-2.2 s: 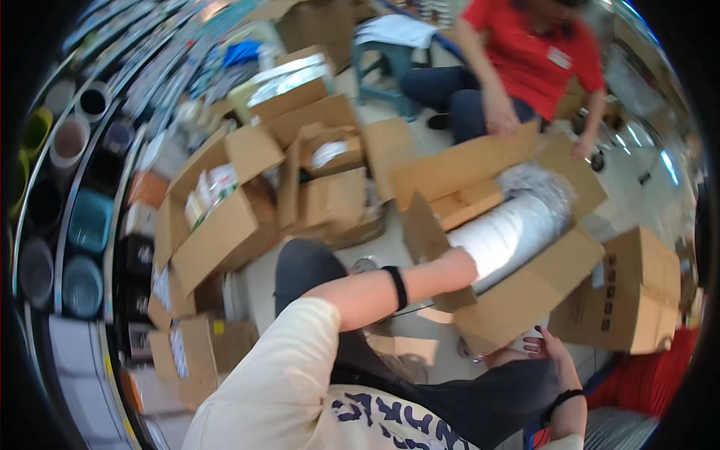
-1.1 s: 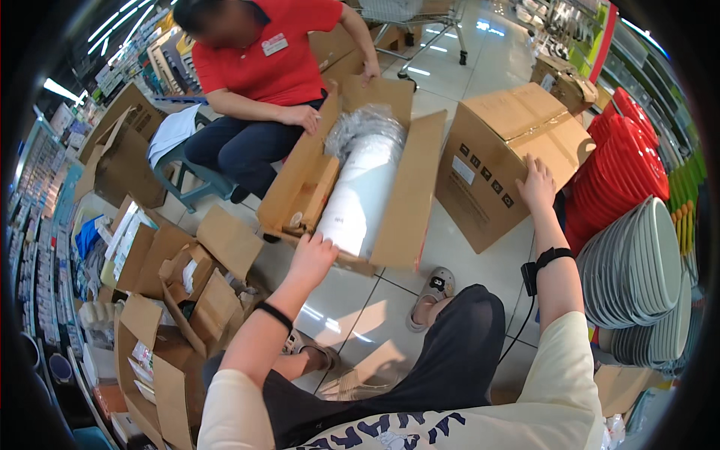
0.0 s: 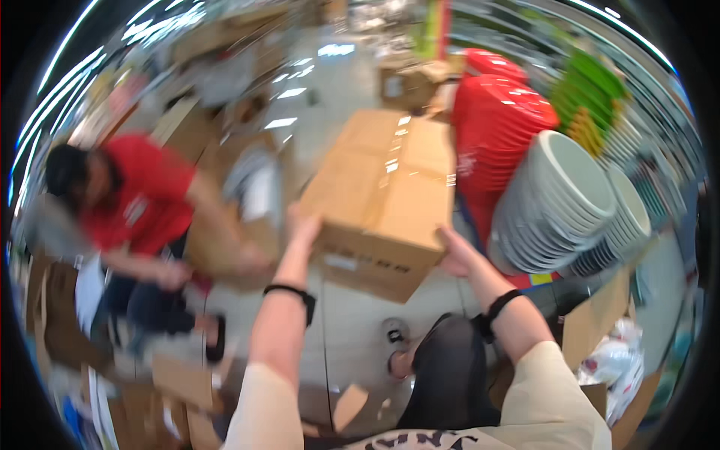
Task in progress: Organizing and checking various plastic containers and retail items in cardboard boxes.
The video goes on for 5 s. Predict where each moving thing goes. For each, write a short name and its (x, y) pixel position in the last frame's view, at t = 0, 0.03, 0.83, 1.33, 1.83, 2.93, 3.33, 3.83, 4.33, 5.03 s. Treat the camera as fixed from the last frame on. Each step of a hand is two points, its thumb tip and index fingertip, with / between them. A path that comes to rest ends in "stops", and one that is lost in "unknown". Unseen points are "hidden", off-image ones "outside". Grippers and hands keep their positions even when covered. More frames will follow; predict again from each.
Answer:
large cardboard box of plastic containers: (380, 202) (386, 204) (352, 287) (308, 306) (316, 307) (310, 294) (310, 293) (298, 335) stops
left hand: (325, 210)/(315, 198) (327, 212)/(314, 202) (257, 319)/(241, 307) (231, 351)/(198, 335) (224, 342)/(203, 326) (376, 368)/(359, 355) (309, 353)/(293, 357) outside outside outside
right hand: (437, 229)/(425, 229) (442, 231)/(428, 233) (395, 362)/(384, 361) (369, 358)/(363, 351) (373, 353)/(372, 341) (416, 374)/(421, 336) (390, 378)/(400, 335) (381, 374)/(395, 330) unknown

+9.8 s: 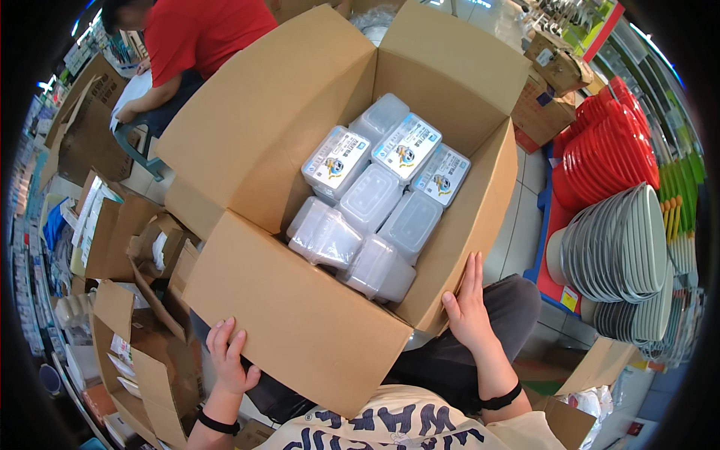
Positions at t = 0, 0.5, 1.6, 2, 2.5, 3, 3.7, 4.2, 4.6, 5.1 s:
wrapped pack of clear takeaway containers: (406, 146) (406, 146) (406, 146) (406, 146) (412, 139) (479, 259) (412, 316) (417, 312) (415, 311) (409, 310)
left hand: (258, 365)/(240, 332) (259, 360)/(243, 326) (361, 156)/(348, 139) (395, 187)/(383, 136) (408, 166)/(384, 123) (428, 346)/(394, 226) (381, 381)/(348, 272) (388, 371)/(350, 268) (383, 368)/(346, 269) (374, 363)/(352, 291)
right hand: (442, 294)/(474, 256) (438, 302)/(471, 255) (436, 315)/(468, 258) (435, 316)/(463, 263) (434, 313)/(460, 261) (497, 299)/(488, 251) (444, 277)/(404, 279) (437, 279)/(403, 281) (445, 281)/(407, 282) (439, 281)/(403, 281)

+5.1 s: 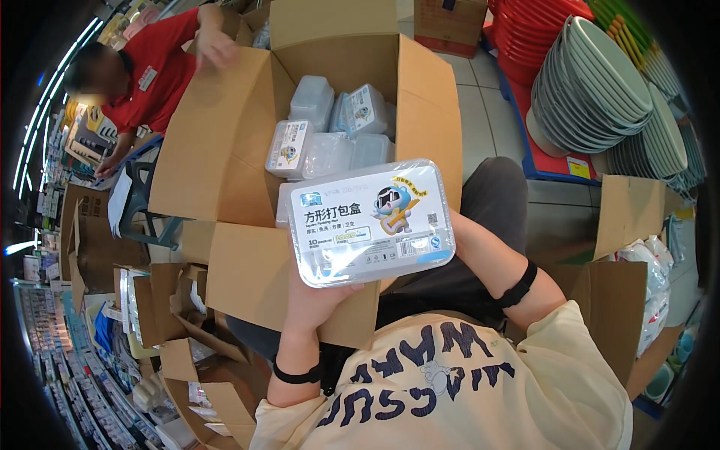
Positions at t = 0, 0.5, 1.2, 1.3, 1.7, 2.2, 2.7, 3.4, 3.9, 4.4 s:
wrapped pack of clear takeaway containers: (372, 223) (384, 225) (328, 235) (334, 240) (345, 243) (340, 249) (432, 182) (450, 168) (457, 131) (462, 125)
left hand: (365, 283)/(323, 231) (373, 293)/(279, 225) (338, 290)/(259, 244) (341, 295)/(265, 249) (350, 299)/(280, 260) (333, 311)/(290, 253) (324, 296)/(297, 251) (286, 288)/(242, 261) (301, 294)/(257, 258) (301, 290)/(259, 258)
right hand: (397, 191)/(373, 208) (425, 162)/(387, 178) (400, 199)/(377, 181) (401, 204)/(380, 179) (402, 215)/(383, 172) (435, 292)/(387, 205) (496, 186)/(455, 160) (502, 168)/(465, 161) (504, 133)/(474, 126) (501, 127)/(472, 120)

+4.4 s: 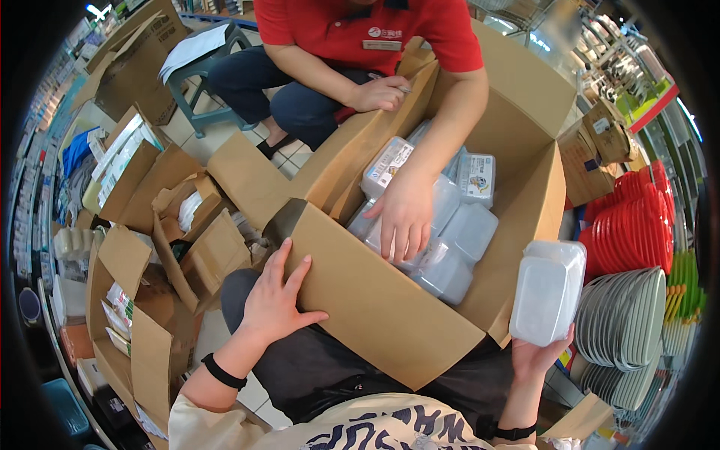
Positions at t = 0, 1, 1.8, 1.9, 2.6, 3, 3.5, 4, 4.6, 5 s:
wrapped pack of clear takeaway containers: (547, 292) (550, 248) (548, 251) (548, 251) (546, 253) (547, 252) (549, 248) (551, 245) (559, 249) (560, 251)
left hand: (322, 316)/(308, 258) (311, 308)/(300, 251) (309, 306)/(298, 251) stops
right hand: (572, 323)/(557, 296) (567, 293)/(555, 272) unknown

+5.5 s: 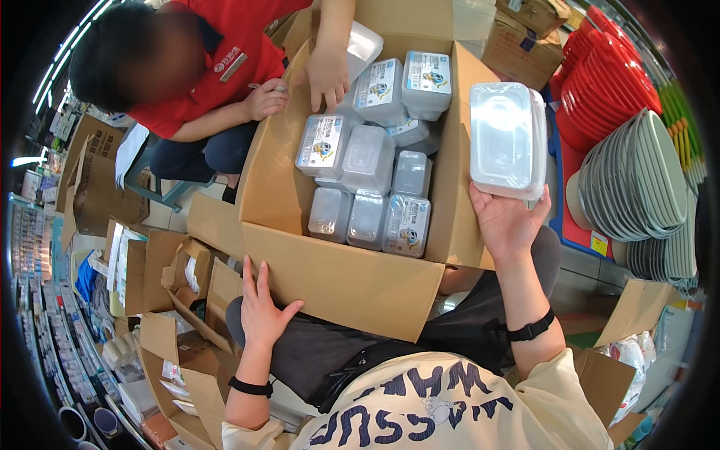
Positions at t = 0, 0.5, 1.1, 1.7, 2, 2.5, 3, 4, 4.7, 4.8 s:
wrapped pack of clear takeaway containers: (509, 141) (507, 140) (509, 143) (513, 147) (517, 147) (521, 145) (517, 145) (547, 159) (544, 156) (541, 156)
left hand: (299, 305)/(261, 264) (300, 306)/(261, 264) (301, 309)/(258, 267) (302, 309)/(257, 267) (301, 310)/(257, 268) (301, 309)/(258, 266) (305, 302)/(261, 258) (289, 272)/(264, 248) (303, 241)/(286, 226) (304, 226)/(292, 224)
right hand: (547, 184)/(506, 158) (547, 185)/(505, 156) (549, 184)/(513, 155) (550, 186)/(518, 157) (552, 186)/(519, 154) (554, 187)/(517, 154) (550, 184)/(515, 154) (572, 189)/(542, 163) stops

